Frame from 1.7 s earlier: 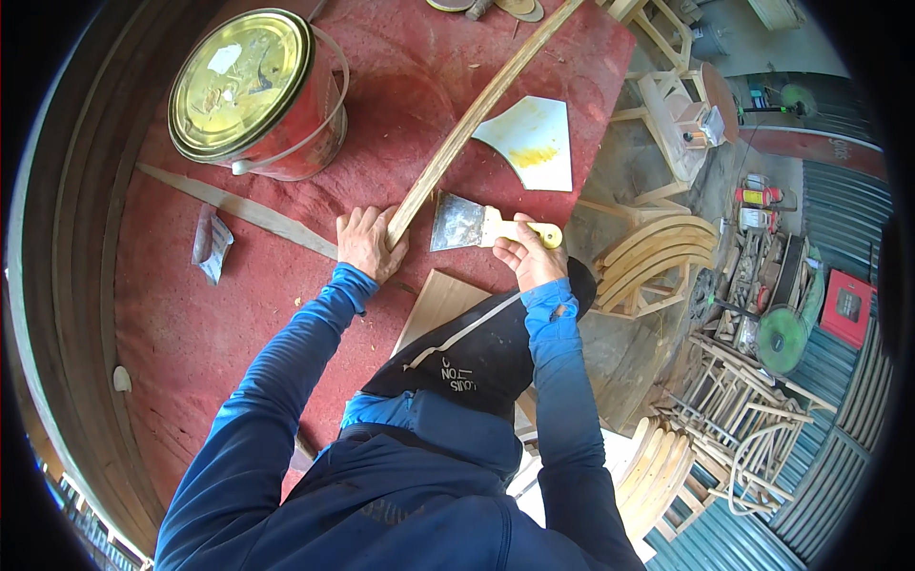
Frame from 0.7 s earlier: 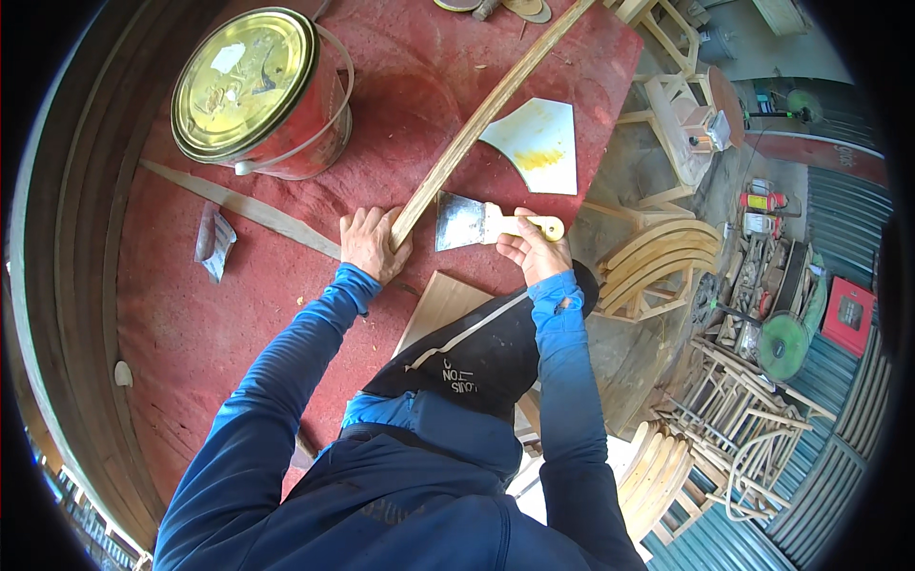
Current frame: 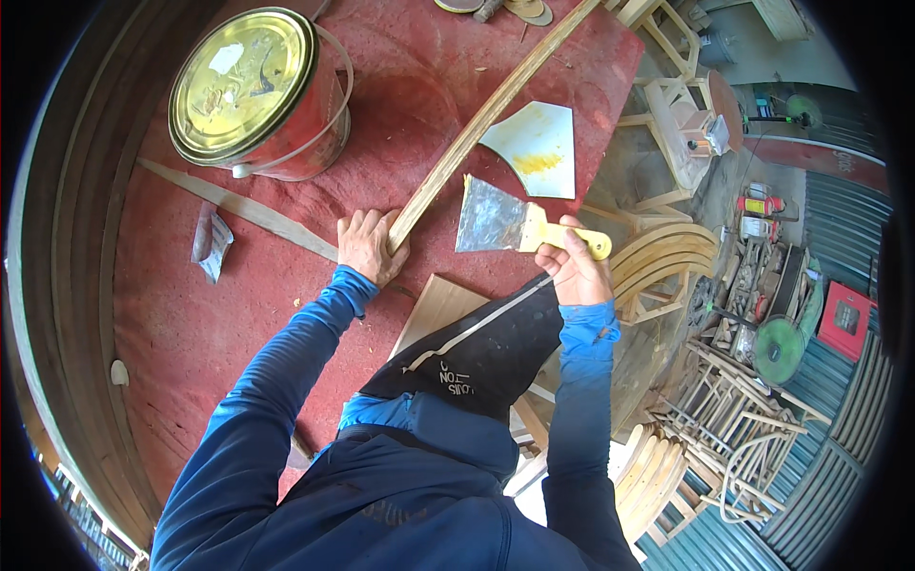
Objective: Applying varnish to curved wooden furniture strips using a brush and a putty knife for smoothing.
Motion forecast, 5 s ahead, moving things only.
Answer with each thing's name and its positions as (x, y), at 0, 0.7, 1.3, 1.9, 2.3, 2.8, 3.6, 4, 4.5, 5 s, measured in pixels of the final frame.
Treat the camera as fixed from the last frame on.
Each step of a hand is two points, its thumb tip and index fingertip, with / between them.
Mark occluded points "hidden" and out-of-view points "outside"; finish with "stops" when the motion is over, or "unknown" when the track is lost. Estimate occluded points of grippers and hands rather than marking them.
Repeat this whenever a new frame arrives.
curved wooden strip: (480, 121) (479, 123) (485, 119) (490, 116) (492, 115) (494, 111) (495, 109) (489, 109) (497, 106) (498, 103)
yellow-handled putty knife: (526, 228) (483, 227) (487, 229) (492, 228) (493, 232) (522, 184) (480, 230) (473, 230) (501, 218) (546, 122)
right hand: (571, 234)/(561, 219) (492, 272)/(486, 248) (490, 285)/(475, 256) (492, 286)/(478, 257) (491, 288)/(478, 260) (557, 181)/(552, 171) (486, 281)/(473, 256) (487, 274)/(483, 252) (526, 252)/(528, 231) (549, 169)/(550, 145)

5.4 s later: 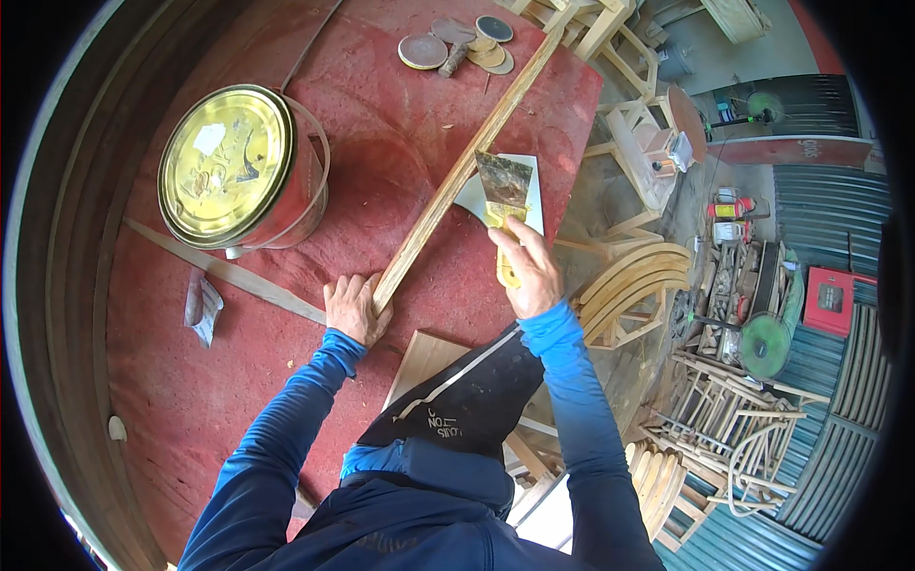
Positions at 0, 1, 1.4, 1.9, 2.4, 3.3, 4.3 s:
curved wooden strip: (469, 158) (470, 161) (469, 162) (465, 161) (460, 170) (449, 183) (463, 177)
yellow-handled putty knife: (506, 210) (505, 211) (505, 212) (514, 216) (537, 179) (538, 320) (524, 344)
right hand: (511, 261)/(494, 232) (517, 254)/(499, 224) (522, 251)/(502, 222) (526, 243)/(518, 221) (548, 218)/(543, 195) (567, 351)/(577, 324) (550, 373)/(553, 359)

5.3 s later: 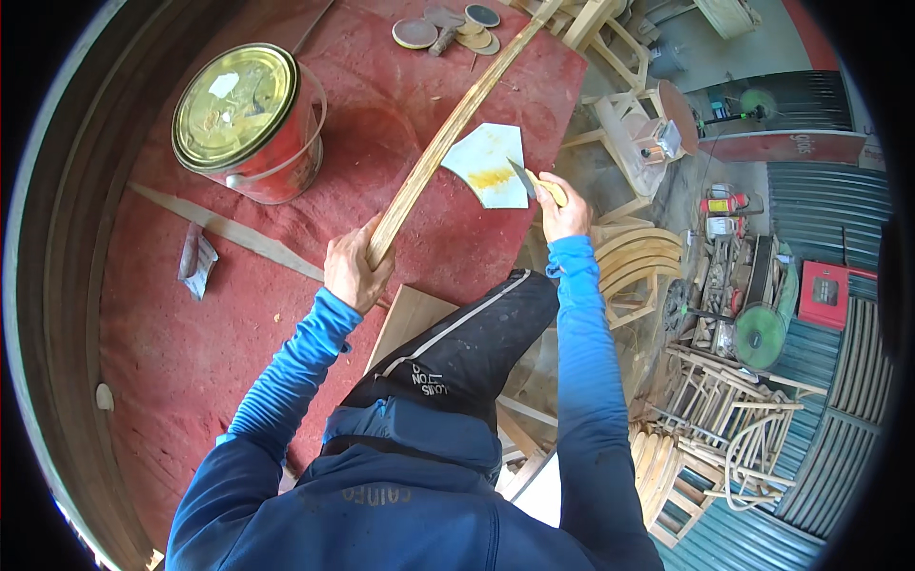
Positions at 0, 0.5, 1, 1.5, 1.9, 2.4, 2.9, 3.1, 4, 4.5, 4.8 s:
curved wooden strip: (450, 130) (442, 128) (446, 121) (442, 128) (460, 129) (473, 138) (469, 140) (471, 135) (472, 130) (420, 106) (419, 111)
yellow-handled putty knife: (533, 184) (520, 181) (516, 193) (526, 243) (460, 276) (492, 284) (482, 286) (465, 302) (482, 298) (543, 267) (538, 268)
left hand: (389, 252)/(379, 215) (384, 255)/(376, 217) (384, 253)/(375, 216) (393, 247)/(383, 204) (410, 249)/(399, 197) (408, 248)/(402, 200) (412, 250)/(402, 199) (412, 250)/(403, 197) (396, 247)/(389, 200) (399, 252)/(392, 244) (402, 255)/(395, 247)
right hand: (538, 189)/(543, 178) (524, 184)/(525, 178) (524, 191)/(524, 183) (557, 265)/(559, 247) (472, 338)/(462, 322) (502, 350)/(491, 324) (487, 352)/(478, 329) (479, 365)/(464, 345) (504, 344)/(499, 324) (579, 306)/(579, 281) (575, 305)/(576, 281)

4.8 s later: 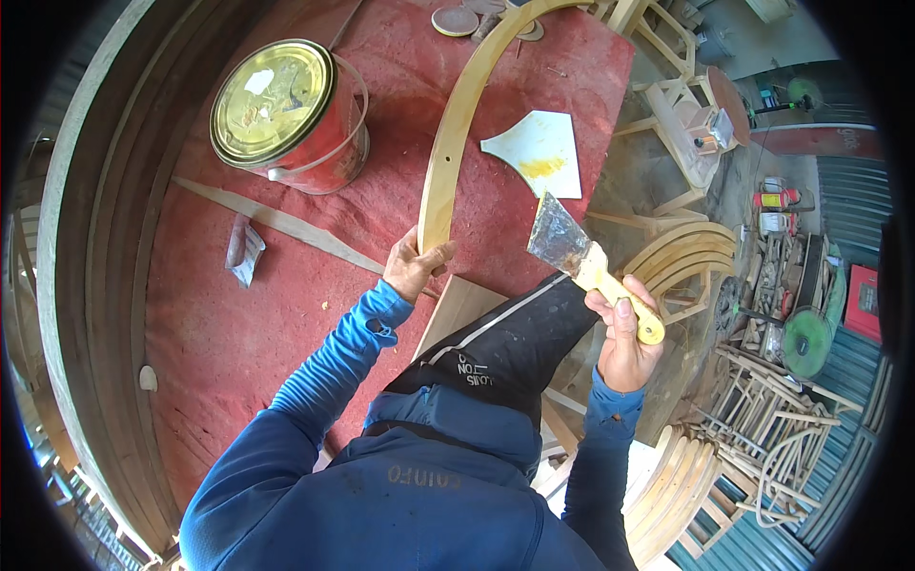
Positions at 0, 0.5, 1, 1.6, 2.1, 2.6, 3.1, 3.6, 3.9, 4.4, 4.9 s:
curved wooden strip: (462, 100) (455, 95) (454, 86) (463, 79) (467, 80) (473, 70) (479, 60) stops
yellow-handled putty knife: (588, 263) (587, 214) (557, 211) (587, 214) (585, 203) (572, 188) (591, 205) (584, 191) (581, 195) (553, 171) (572, 186)
left hand: (451, 245)/(445, 237) (420, 240)/(417, 242) (421, 243)/(417, 242) (421, 243)/(418, 241) (420, 245)/(416, 241) (422, 244)/(415, 240) (495, 176)/(490, 137) (490, 166)/(495, 143) stops
right hand: (625, 302)/(626, 277) (587, 237)/(590, 219) (561, 233)/(557, 210) (615, 226)/(612, 221) (611, 209)/(609, 208) (602, 198)/(601, 194) (616, 212)/(616, 209) (609, 194)/(610, 191) (604, 201)/(607, 198) (576, 183)/(581, 181) (600, 194)/(601, 191)

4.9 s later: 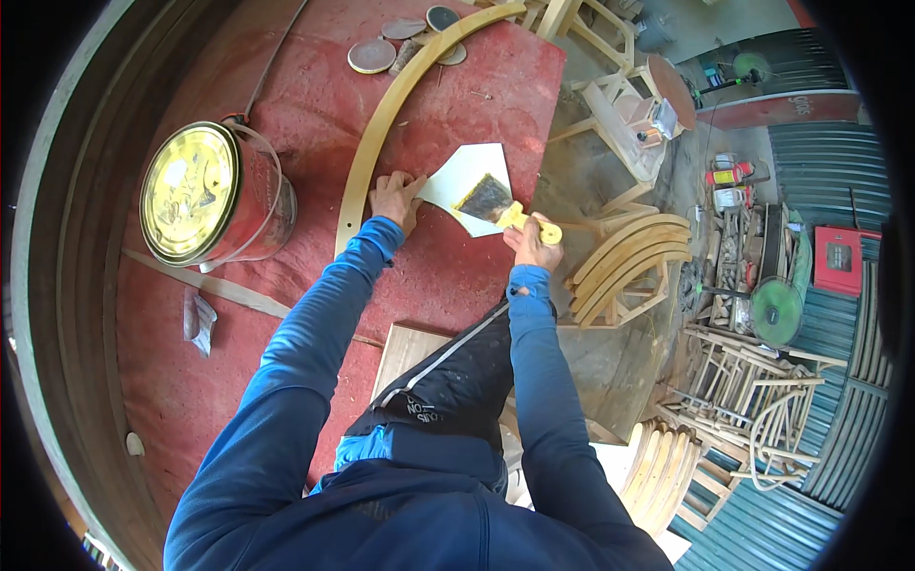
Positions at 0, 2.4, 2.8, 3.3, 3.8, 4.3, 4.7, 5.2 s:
yellow-handled putty knife: (506, 213) (510, 234) (506, 232) (518, 238) (508, 224) (520, 234) (500, 228) (512, 227)
right hand: (535, 218)/(537, 213) (530, 236)/(535, 230) (524, 235)/(528, 229) (536, 234)/(538, 228) (535, 227)/(537, 221) (537, 235)/(539, 228) (523, 230)/(522, 224) (542, 237)/(546, 231)

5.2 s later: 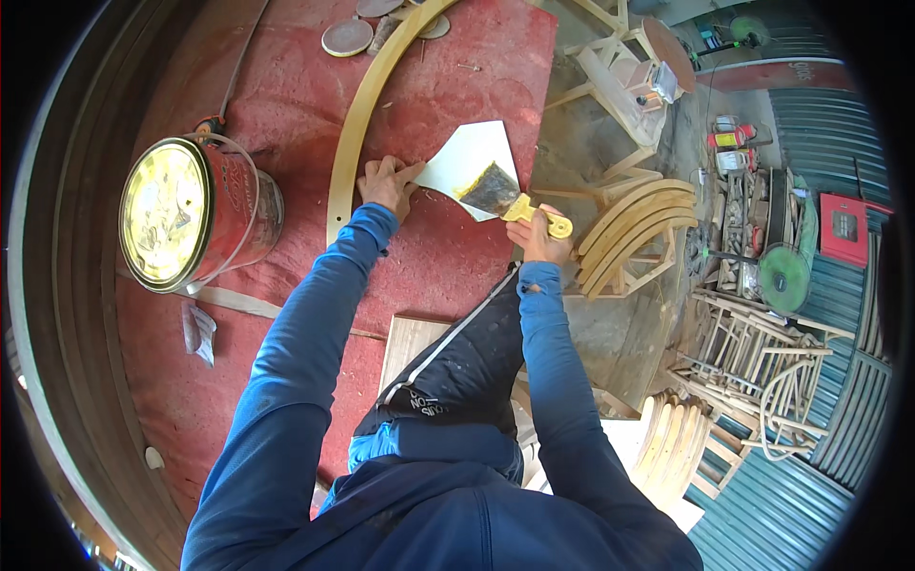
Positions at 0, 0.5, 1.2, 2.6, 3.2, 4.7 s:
yellow-handled putty knife: (512, 204) (528, 182) (509, 167) (482, 236) (438, 261) (584, 462)
dark-handled metal scraper: hidden hidden hidden (333, 475) hidden (546, 421)
left hand: (410, 186)/(421, 169) (410, 188)/(422, 170) (409, 192)/(415, 167) (264, 460)/(257, 463) (328, 469)/(305, 448) (572, 455)/(563, 455)
right hand: (544, 213)/(548, 207) (555, 188)/(557, 183) (540, 164)/(537, 157) (484, 280)/(473, 253) (458, 298)/(446, 281) (560, 487)/(557, 476)

